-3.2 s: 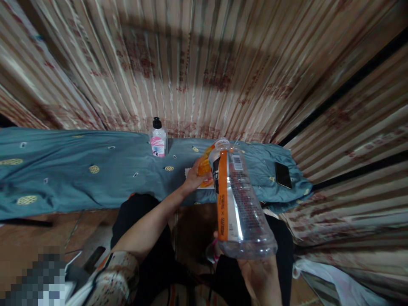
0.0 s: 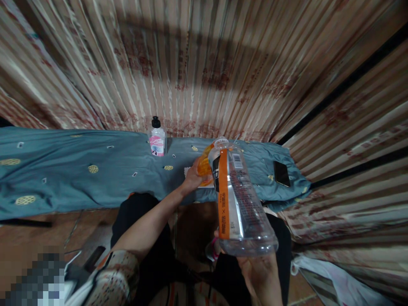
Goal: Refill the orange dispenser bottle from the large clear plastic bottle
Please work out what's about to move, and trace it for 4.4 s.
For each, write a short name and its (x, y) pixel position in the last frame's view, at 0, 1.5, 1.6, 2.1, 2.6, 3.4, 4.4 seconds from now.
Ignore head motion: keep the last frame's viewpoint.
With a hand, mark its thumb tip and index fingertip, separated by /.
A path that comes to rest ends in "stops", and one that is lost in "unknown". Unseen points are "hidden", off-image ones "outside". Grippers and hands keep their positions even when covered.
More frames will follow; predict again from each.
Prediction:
right hand: (249, 240)/(252, 212) (249, 242)/(253, 213) (249, 241)/(251, 213) (249, 242)/(255, 212) (247, 243)/(254, 211) (246, 240)/(253, 211) (247, 239)/(243, 217)

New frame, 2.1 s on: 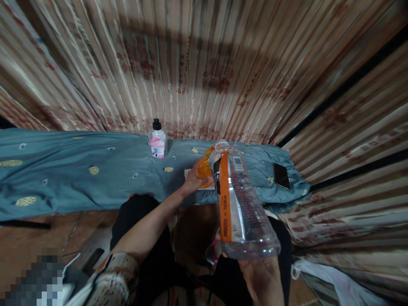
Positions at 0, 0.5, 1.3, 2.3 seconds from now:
right hand: (250, 245)/(256, 214) (248, 245)/(255, 214) (247, 243)/(254, 214) (247, 242)/(244, 220)

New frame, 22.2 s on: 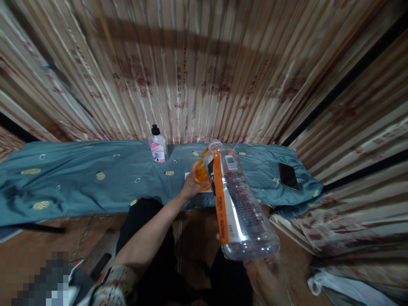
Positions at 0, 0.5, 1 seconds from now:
right hand: (243, 242)/(243, 223) (243, 239)/(244, 217) (245, 240)/(248, 216)

